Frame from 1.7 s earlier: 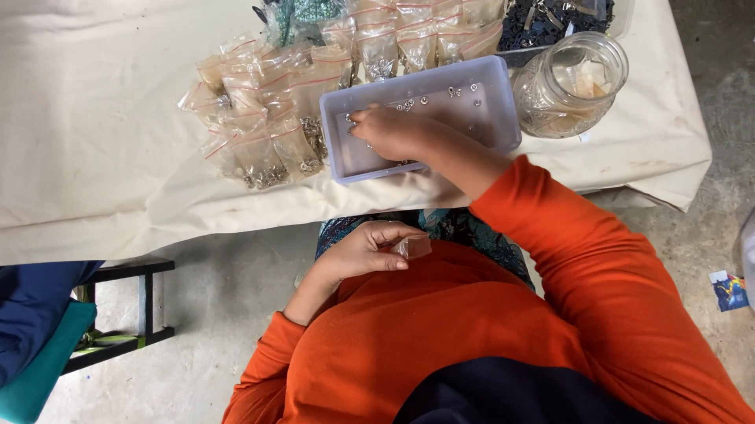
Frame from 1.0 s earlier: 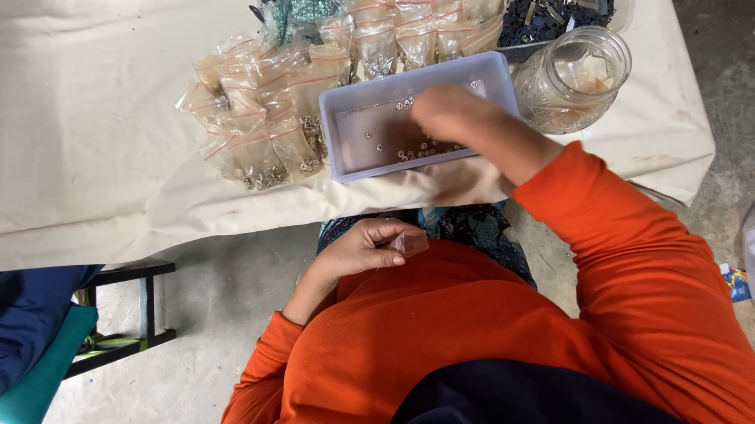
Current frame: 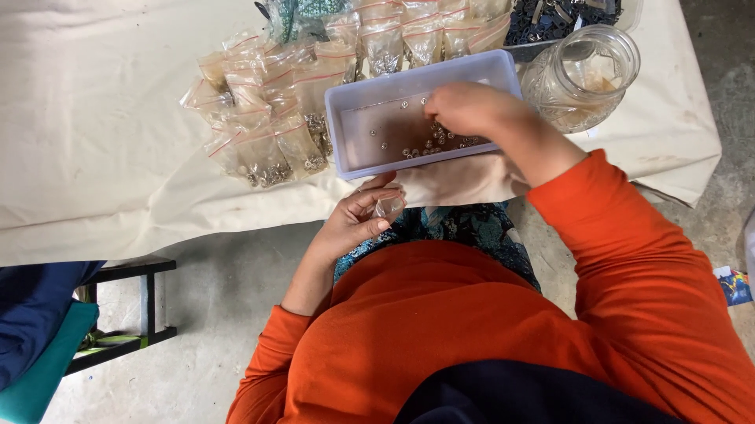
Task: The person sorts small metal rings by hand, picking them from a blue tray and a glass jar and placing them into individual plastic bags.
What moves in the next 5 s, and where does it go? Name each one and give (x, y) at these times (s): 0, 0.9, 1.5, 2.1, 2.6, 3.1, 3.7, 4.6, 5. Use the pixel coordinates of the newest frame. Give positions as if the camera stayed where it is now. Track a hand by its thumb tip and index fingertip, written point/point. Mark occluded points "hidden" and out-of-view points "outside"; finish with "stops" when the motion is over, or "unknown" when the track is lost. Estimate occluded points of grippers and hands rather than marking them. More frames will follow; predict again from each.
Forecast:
small clear zip bag: (389, 207) (394, 205) (397, 205) (395, 203) (397, 205) (345, 143) (384, 117) stops
pinch of small metal rings: hidden hidden hidden hidden hidden (421, 117) (399, 98) hidden hidden
left hand: (389, 221)/(400, 194) (396, 222)/(403, 188) (395, 220)/(405, 192) (394, 218)/(404, 190) (396, 224)/(405, 191) (348, 161)/(344, 113) (401, 130)/(386, 96) stops
right hand: (446, 116)/(434, 132) (408, 122)/(409, 134) (426, 115)/(414, 111) (418, 132)/(418, 131) (426, 143)/(414, 134) (430, 122)/(420, 117) (397, 97)/(398, 84) (727, 295)/(571, 301) (723, 327)/(642, 339)

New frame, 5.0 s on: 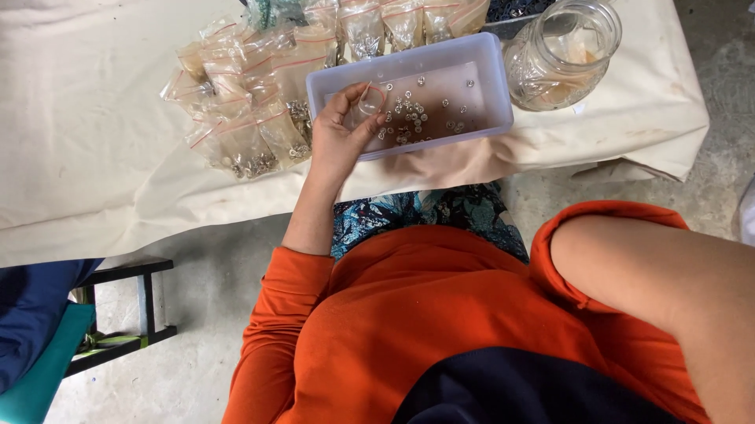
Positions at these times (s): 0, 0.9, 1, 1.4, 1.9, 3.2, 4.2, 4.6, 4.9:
small clear zip bag: (369, 102) (363, 102) (355, 95) (336, 102) (335, 103) (344, 107) (370, 112) stops
left hand: (386, 118)/(368, 86) (377, 116)/(360, 84) (369, 112)/(350, 80) (352, 115)/(333, 86) (351, 114)/(331, 85) (361, 120)/(340, 89) (385, 123)/(372, 91) stops
right hand: (686, 285)/(611, 304) (561, 219)/(591, 200) (438, 98)/(435, 102) (382, 102)/(374, 107) (333, 146)/(350, 141) (419, 140)/(425, 126) (372, 99)/(373, 88) (378, 95)/(367, 87) (379, 96)/(365, 87)

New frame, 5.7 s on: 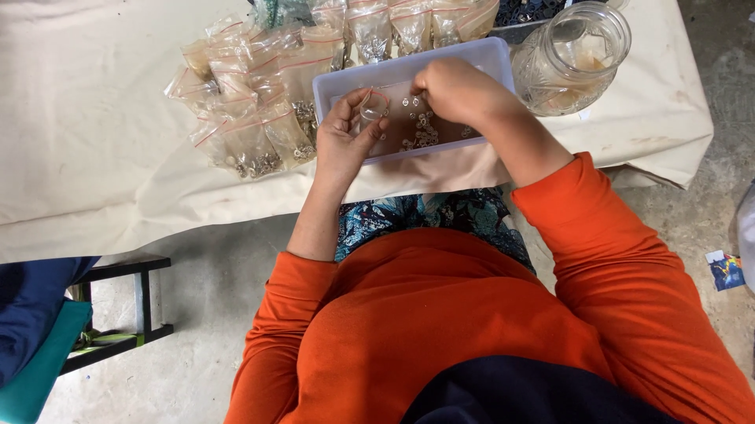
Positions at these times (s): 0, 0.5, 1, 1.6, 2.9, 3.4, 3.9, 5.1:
small clear zip bag: (373, 108) (335, 90) (319, 92) (328, 98) (366, 108) (374, 113) stops
pinch of small metal rings: hidden hidden hidden hidden hidden (412, 89) (384, 93) hidden
left hand: (386, 122)/(370, 92) (351, 104)/(328, 74) (335, 104)/(313, 76) (344, 111)/(322, 82) (380, 124)/(358, 89) (388, 125)/(371, 95) stops
right hand: (431, 93)/(412, 99) (395, 106)/(366, 107) (347, 139)/(344, 144) (417, 138)/(415, 146) (424, 142)/(428, 129) (411, 97)/(412, 89) (388, 99)/(379, 93) (468, 103)/(468, 106)

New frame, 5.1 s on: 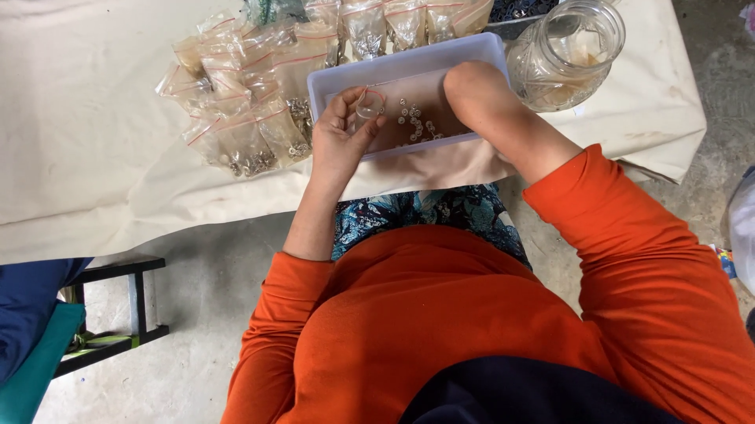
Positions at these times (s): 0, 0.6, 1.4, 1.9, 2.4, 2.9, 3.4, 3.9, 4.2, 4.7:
small clear zip bag: (369, 106) (354, 99) (357, 102) (373, 108) (375, 107) (372, 107) (374, 108) (368, 106) stops
pinch of small metal rings: hidden hidden hidden (421, 127) (391, 93) (382, 83) (372, 95) hidden hidden hidden
left hand: (382, 119)/(367, 91) (367, 112)/(345, 83) (370, 115)/(347, 85) (387, 123)/(370, 90) (391, 119)/(378, 93) (386, 119)/(376, 94) (387, 119)/(375, 92) (380, 118)/(365, 91) stops
right hand: (464, 99)/(464, 102) (373, 112)/(374, 126) (420, 135)/(436, 131) (436, 123)/(427, 124) (383, 75)/(386, 68) (376, 79)/(382, 71) (378, 90)/(368, 90) (420, 100)/(415, 111) (413, 133)/(417, 134) (423, 136)/(453, 126)

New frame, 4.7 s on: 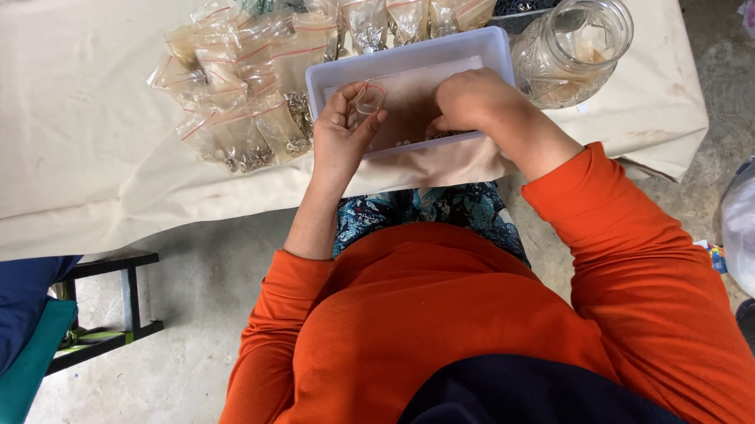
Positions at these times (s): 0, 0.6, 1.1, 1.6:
pinch of small metal rings: hidden hidden (422, 93) (387, 96)
right hand: (425, 133)/(456, 122) (451, 131)/(443, 129) (422, 91)/(421, 87) (392, 91)/(379, 92)

